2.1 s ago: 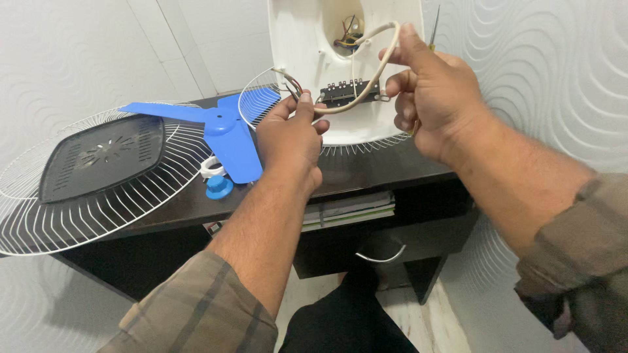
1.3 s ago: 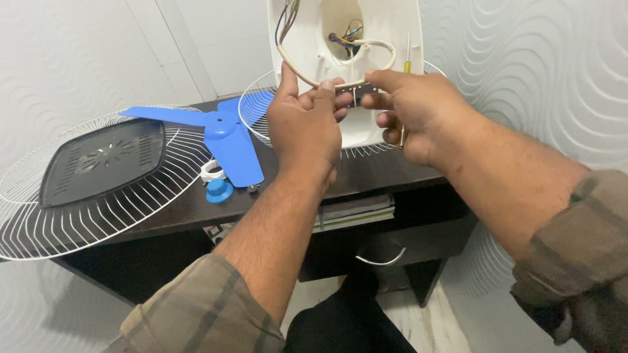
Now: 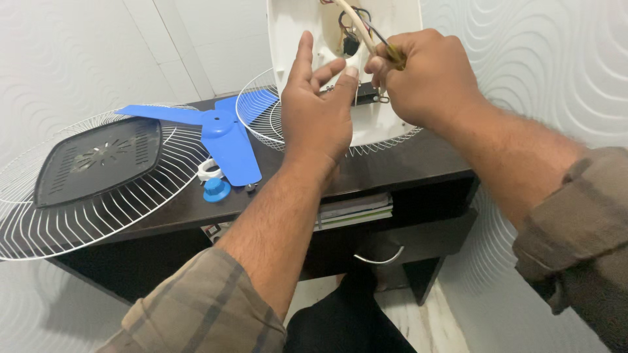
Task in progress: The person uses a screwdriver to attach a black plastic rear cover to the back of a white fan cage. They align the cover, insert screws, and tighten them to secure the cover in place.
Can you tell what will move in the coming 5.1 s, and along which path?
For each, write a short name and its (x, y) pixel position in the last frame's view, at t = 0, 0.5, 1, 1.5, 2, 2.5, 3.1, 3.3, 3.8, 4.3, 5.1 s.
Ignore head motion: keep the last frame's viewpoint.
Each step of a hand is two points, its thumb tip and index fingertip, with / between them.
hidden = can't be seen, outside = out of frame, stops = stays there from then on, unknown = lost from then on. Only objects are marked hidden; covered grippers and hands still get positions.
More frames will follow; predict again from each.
yellow-handled screwdriver: (394, 56) (399, 46) (399, 18) (395, 17) (382, 67) (390, 46) (370, 18) (347, 39) (363, 37) (358, 69) (352, 76)
cream electrical cable: (367, 39) (376, 37) (369, 42) (366, 42) (344, 65) (353, 33) (352, 31) hidden hidden hidden hidden
left hand: (352, 76)/(302, 38) (377, 81)/(343, 46) (402, 96)/(399, 65) (397, 103)/(391, 73) (329, 60)/(348, 52) (355, 70)/(317, 37) (317, 115)/(274, 82) (316, 128)/(288, 91) (307, 126)/(305, 95) stops
right hand: (370, 61)/(374, 72) (380, 60)/(384, 70) (361, 32)/(371, 38) (363, 35)/(371, 35) (358, 77)/(357, 55) (357, 40)/(372, 42) (354, 14)/(358, 16) (343, 46)/(335, 33) (362, 28)/(364, 42) (365, 69)/(349, 33) (366, 69)/(355, 17)

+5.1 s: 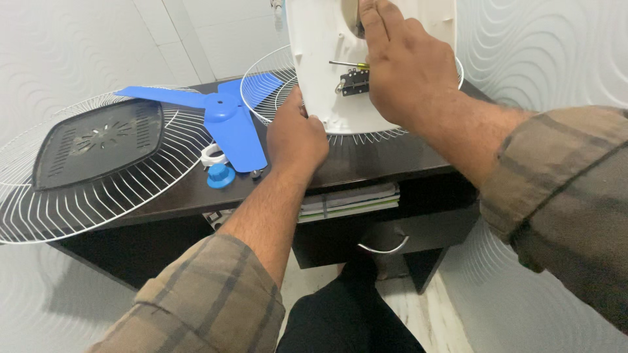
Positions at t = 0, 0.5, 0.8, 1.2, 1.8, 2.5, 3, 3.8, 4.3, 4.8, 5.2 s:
yellow-handled screwdriver: (363, 66) (362, 43) (362, 37) (365, 50) (392, 64) (311, 148) (305, 155) (301, 161) stops
white fan body: (363, 49) (361, 48) (362, 50) (364, 51) (375, 54) stops
left hand: (311, 121)/(312, 86) (310, 122)/(312, 87) (312, 123)/(313, 89) (315, 119)/(312, 81) (301, 119)/(289, 108) (269, 142)/(273, 141) (248, 157)/(237, 151) (250, 170)/(224, 154) (176, 164)/(188, 168) (146, 155)/(172, 162) (140, 147)/(155, 156)
right hand: (378, 59)/(370, 2) (384, 59)/(373, 8) (386, 59)/(369, 12) (379, 54)/outside (378, 59)/(375, 54) (298, 156)/(297, 155) (299, 165)/(301, 156) (294, 176)/(302, 169) (295, 169)/(300, 165) stops

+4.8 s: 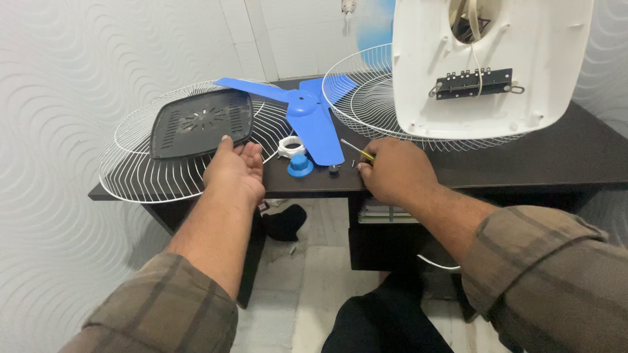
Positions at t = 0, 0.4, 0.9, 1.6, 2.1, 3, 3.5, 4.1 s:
yellow-handled screwdriver: (367, 155) (367, 155) (369, 154) (414, 140) (470, 161) (412, 195) (509, 140) (578, 106)
black vented plastic cover: (202, 121) (198, 118) (176, 112) (329, 89) (388, 125) (372, 99) (440, 54) (477, 56)
left hand: (224, 137)/(244, 146) (222, 129)/(232, 139) (217, 141)/(229, 150) (368, 169)/(380, 176) (340, 173)/(348, 169) (330, 130)/(345, 119) (394, 134)/(361, 104) (398, 123)/(377, 87)
right hand: (363, 168)/(368, 166) (362, 167)/(367, 164) (365, 161)/(366, 160) (393, 124)/(386, 154) (442, 156)/(432, 161) (398, 181)/(392, 147) (475, 123)/(468, 129) (516, 107)/(557, 97)

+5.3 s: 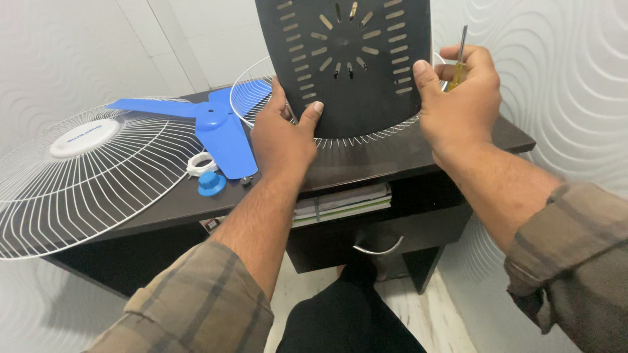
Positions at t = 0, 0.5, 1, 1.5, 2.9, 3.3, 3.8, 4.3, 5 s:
yellow-handled screwdriver: (457, 75) (450, 77) (449, 78) (441, 119) (447, 142) (460, 115) (453, 84) (449, 85) (448, 82)
black vented plastic cover: (344, 41) (344, 41) (340, 57) (331, 77) (343, 94) (354, 65) (347, 41) stops
left hand: (319, 108)/(279, 71) (316, 111)/(269, 72) (297, 100)/(290, 106) (322, 137)/(315, 133) (300, 146)/(305, 136) (319, 139)/(294, 104) (315, 120)/(282, 73) (314, 124)/(268, 74) (307, 129)/(268, 77)
right hand: (420, 68)/(444, 58) (416, 69)/(424, 62) (412, 75)/(437, 67) (396, 109)/(414, 112) (404, 149)/(409, 140) (412, 122)/(440, 110) (409, 92)/(444, 85) (411, 91)/(436, 95) (409, 95)/(433, 91)

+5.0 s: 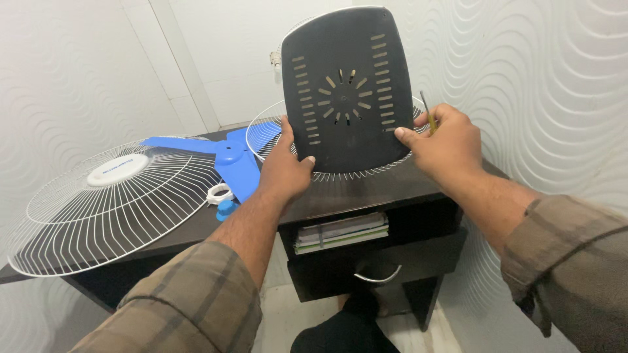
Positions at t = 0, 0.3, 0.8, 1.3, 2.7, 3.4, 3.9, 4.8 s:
yellow-handled screwdriver: (432, 124) (431, 126) (424, 128) (426, 129) (443, 125) (340, 195) (296, 202) (298, 201)
left hand: (309, 163)/(276, 118) (312, 159)/(281, 119) (311, 151)/(308, 148) (312, 150)/(309, 143) (292, 156)/(283, 149) (261, 196)/(262, 204) (240, 221)/(213, 205) (235, 211)/(223, 203)
right hand: (399, 134)/(420, 131) (402, 127)/(417, 117) (402, 127)/(398, 138) (402, 126)/(404, 142) (425, 107)/(433, 139) (319, 193)/(332, 201) (288, 210)/(287, 195) (290, 216)/(298, 203)

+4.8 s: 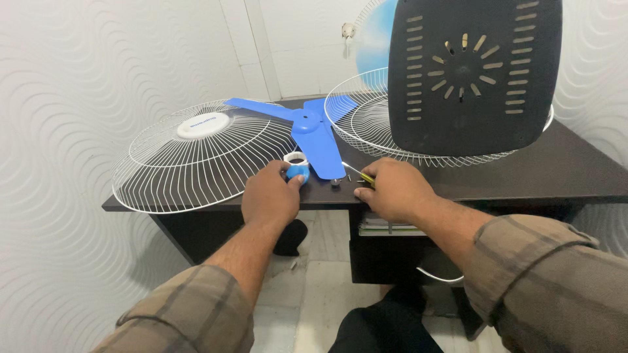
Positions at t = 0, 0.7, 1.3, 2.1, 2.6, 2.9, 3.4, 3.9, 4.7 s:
yellow-handled screwdriver: (367, 178) (366, 175) (371, 172) (449, 161) (527, 160) (539, 156) (548, 147) (553, 146) (534, 166)
small metal screw: (358, 180) (358, 180) (379, 174) (412, 163) (486, 143) (498, 138) (499, 140) (501, 138) (501, 132)
left hand: (301, 179)/(289, 170) (333, 181)/(322, 166) (332, 185)/(322, 173) (389, 179)/(385, 177) (471, 150)/(465, 148) (489, 148)/(491, 148) (495, 154)/(496, 145) (500, 157)/(500, 143) (499, 144)/(506, 131)
right hand: (357, 193)/(365, 181) (359, 192)/(364, 182) (362, 188)/(368, 187) (410, 165)/(411, 166) (482, 150)/(478, 149) (496, 145)/(485, 147) (499, 140)/(497, 141) (503, 134)/(507, 143) (503, 126)/(506, 140)

